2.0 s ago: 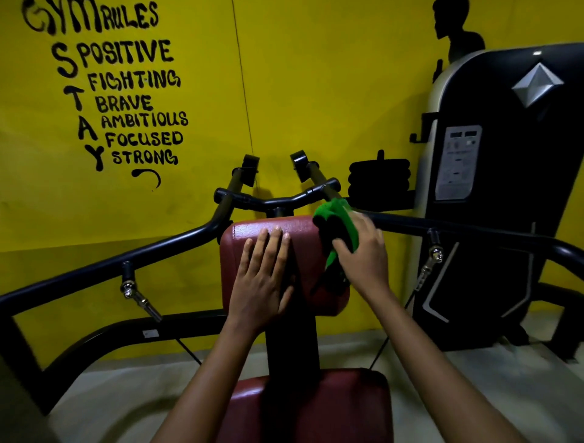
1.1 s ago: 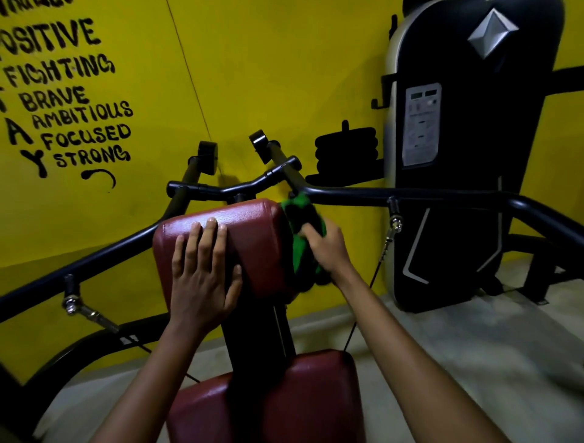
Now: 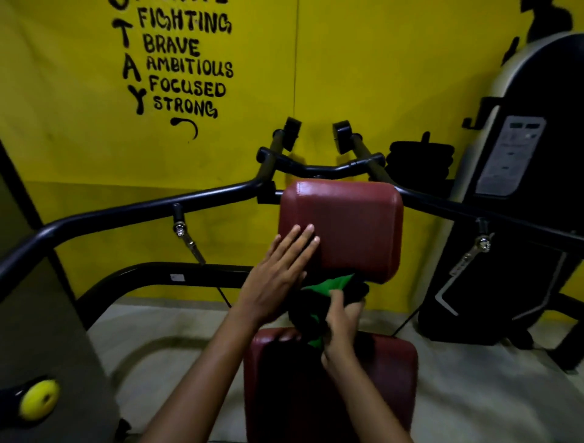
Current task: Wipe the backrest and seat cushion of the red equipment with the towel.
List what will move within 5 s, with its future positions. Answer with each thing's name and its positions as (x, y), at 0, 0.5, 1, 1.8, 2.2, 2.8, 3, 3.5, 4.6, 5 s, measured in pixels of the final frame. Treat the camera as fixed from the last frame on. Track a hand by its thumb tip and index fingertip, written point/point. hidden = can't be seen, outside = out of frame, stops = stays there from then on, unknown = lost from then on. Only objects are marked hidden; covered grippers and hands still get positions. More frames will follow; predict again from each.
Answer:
green and black towel: (323, 303) (297, 214) (285, 240) (283, 329) (273, 342) (374, 348) (403, 351) (389, 422) (370, 425) (357, 373)
left hand: (298, 270)/(312, 236) (264, 342)/(266, 328) (264, 345)/(265, 329) (265, 362)/(254, 325) (263, 380)/(251, 331) (283, 368)/(272, 329) stops
right hand: (336, 292)/(346, 286) (304, 235)/(298, 189) (276, 262)/(279, 255) (284, 345)/(277, 323) (271, 353)/(261, 330) (384, 386)/(369, 332) (402, 368)/(400, 327) outside/(372, 398) (366, 438)/(339, 417) (354, 381)/(335, 356)

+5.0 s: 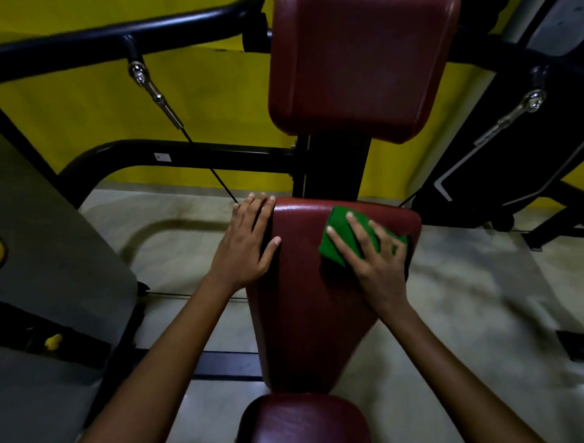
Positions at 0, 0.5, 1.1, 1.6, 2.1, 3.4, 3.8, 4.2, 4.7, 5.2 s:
green and black towel: (358, 239) (331, 213) (321, 250) (302, 217) (283, 241) (291, 323) (327, 282) (331, 277) (355, 282) (370, 313)
left hand: (278, 236)/(270, 199) (263, 220)/(270, 195) (256, 221)/(270, 196) (243, 217)/(268, 198) (238, 220)/(268, 197) (269, 235)/(287, 217) (287, 238)/(304, 220) (289, 243)/(304, 222) (303, 259)/(322, 239) (311, 258)/(330, 238)
right hand: (353, 247)/(336, 223) (327, 232)/(315, 191) (309, 268)/(295, 245) (296, 230)/(284, 196) (273, 246)/(255, 225) (280, 331)/(265, 319) (319, 287)/(307, 269) (327, 283)/(316, 266) (349, 285)/(340, 269) (360, 308)/(346, 299)

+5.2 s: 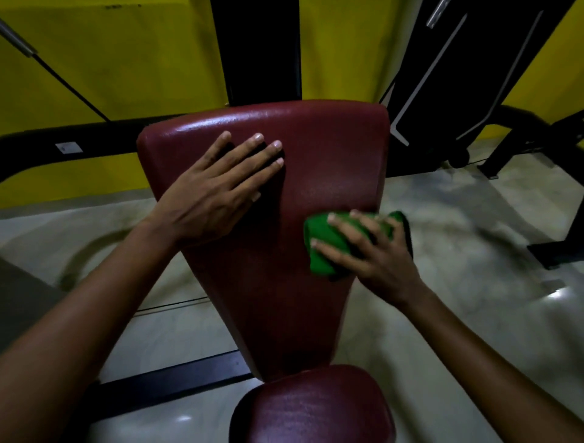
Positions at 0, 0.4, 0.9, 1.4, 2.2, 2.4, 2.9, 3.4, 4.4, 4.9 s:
green and black towel: (351, 242) (356, 270) (348, 285) (340, 297) (300, 284) (306, 314) (289, 318) (273, 328) (280, 349) (292, 340)
left hand: (256, 184)/(275, 151) (261, 197)/(280, 165) (267, 218)/(282, 188) (261, 240)/(281, 216) (224, 238)/(241, 209) (225, 240)/(242, 212) (211, 256)/(232, 233) (216, 257)/(234, 234) (234, 299)/(258, 283) (252, 383)/(244, 351)
right hand: (338, 241)/(316, 231) (344, 275)/(320, 271) (336, 303)/(318, 291) (328, 304)/(308, 297) (291, 294)/(271, 286) (297, 328)/(275, 322) (275, 334)/(257, 326) (261, 345)/(245, 338) (268, 365)/(252, 359) (279, 358)/(265, 352)

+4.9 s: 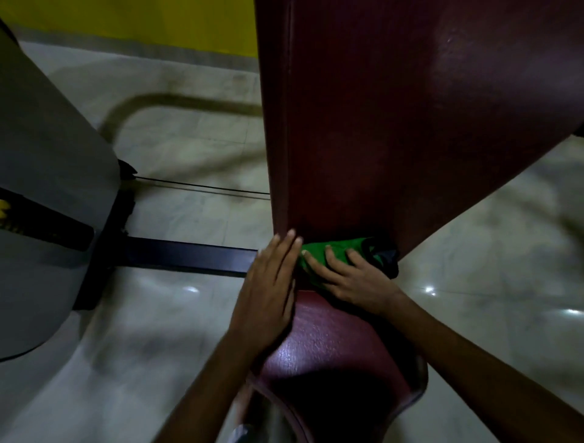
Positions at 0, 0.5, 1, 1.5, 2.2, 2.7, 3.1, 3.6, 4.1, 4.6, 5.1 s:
green and black towel: (347, 257) (349, 264) (363, 259) (378, 266) (392, 256) (380, 259) (323, 262) (356, 263) (446, 272) outside hidden
left hand: (292, 284)/(292, 247) (299, 326)/(287, 297) (297, 325)/(284, 299) (305, 332)/(304, 308) (309, 333)/(309, 308) (328, 341)/(325, 315) (327, 342)/(326, 317) (327, 344)/(327, 319) (332, 346)/(336, 315) (569, 79)/outside unknown
right hand: (327, 269)/(309, 258) (334, 278)/(316, 268) (348, 270)/(327, 261) (367, 273)/(346, 263) (373, 268)/(357, 259) (362, 260)/(343, 242) (302, 285)/(295, 278) (326, 294)/(320, 286) (439, 292)/(414, 262) outside unknown

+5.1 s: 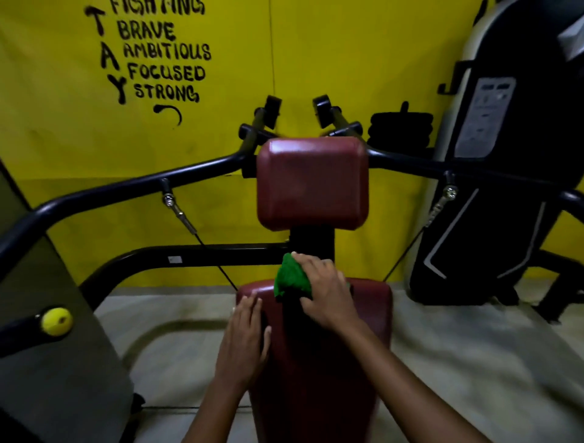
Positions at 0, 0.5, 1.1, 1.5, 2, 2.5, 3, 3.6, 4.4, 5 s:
green and black towel: (293, 279) (310, 283) (336, 290) (377, 283) (393, 340) (391, 385) (392, 368) (388, 398) (391, 390) (387, 405)
left hand: (269, 320)/(258, 306) (259, 326)/(253, 298) (283, 326)/(288, 295) (343, 315)/(347, 283) (354, 309)/(353, 279) (354, 310)/(353, 278) (354, 317)/(354, 289) (359, 328)/(356, 299) (362, 365)/(366, 339) (361, 381)/(367, 356)
right hand: (301, 293)/(295, 246) (311, 314)/(300, 276) (341, 314)/(332, 274) (380, 284)/(389, 261) (396, 327)/(401, 316) (392, 368)/(393, 357) (394, 359)/(398, 344) (390, 383)/(390, 374) (391, 375)/(392, 368) (389, 389)/(388, 387)

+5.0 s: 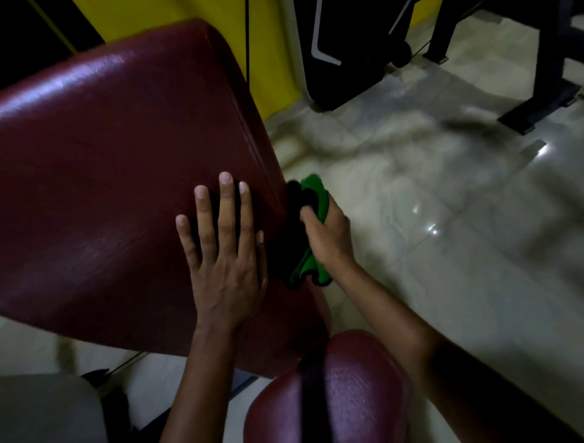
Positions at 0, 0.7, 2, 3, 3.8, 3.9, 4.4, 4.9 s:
green and black towel: (308, 228) (315, 251) (326, 289) (329, 303) outside outside outside outside
left hand: (252, 225)/(232, 182) (260, 250)/(246, 215) (275, 286)/(272, 258) (278, 312)/(279, 282) (95, 307)/(28, 243) (102, 307)/(47, 262) (105, 350)/(21, 326) (138, 360)/(88, 346)
right hand: (302, 208)/(300, 207) (314, 238)/(310, 232) (322, 269)/(319, 269) (324, 283)/(323, 284) outside outside outside outside

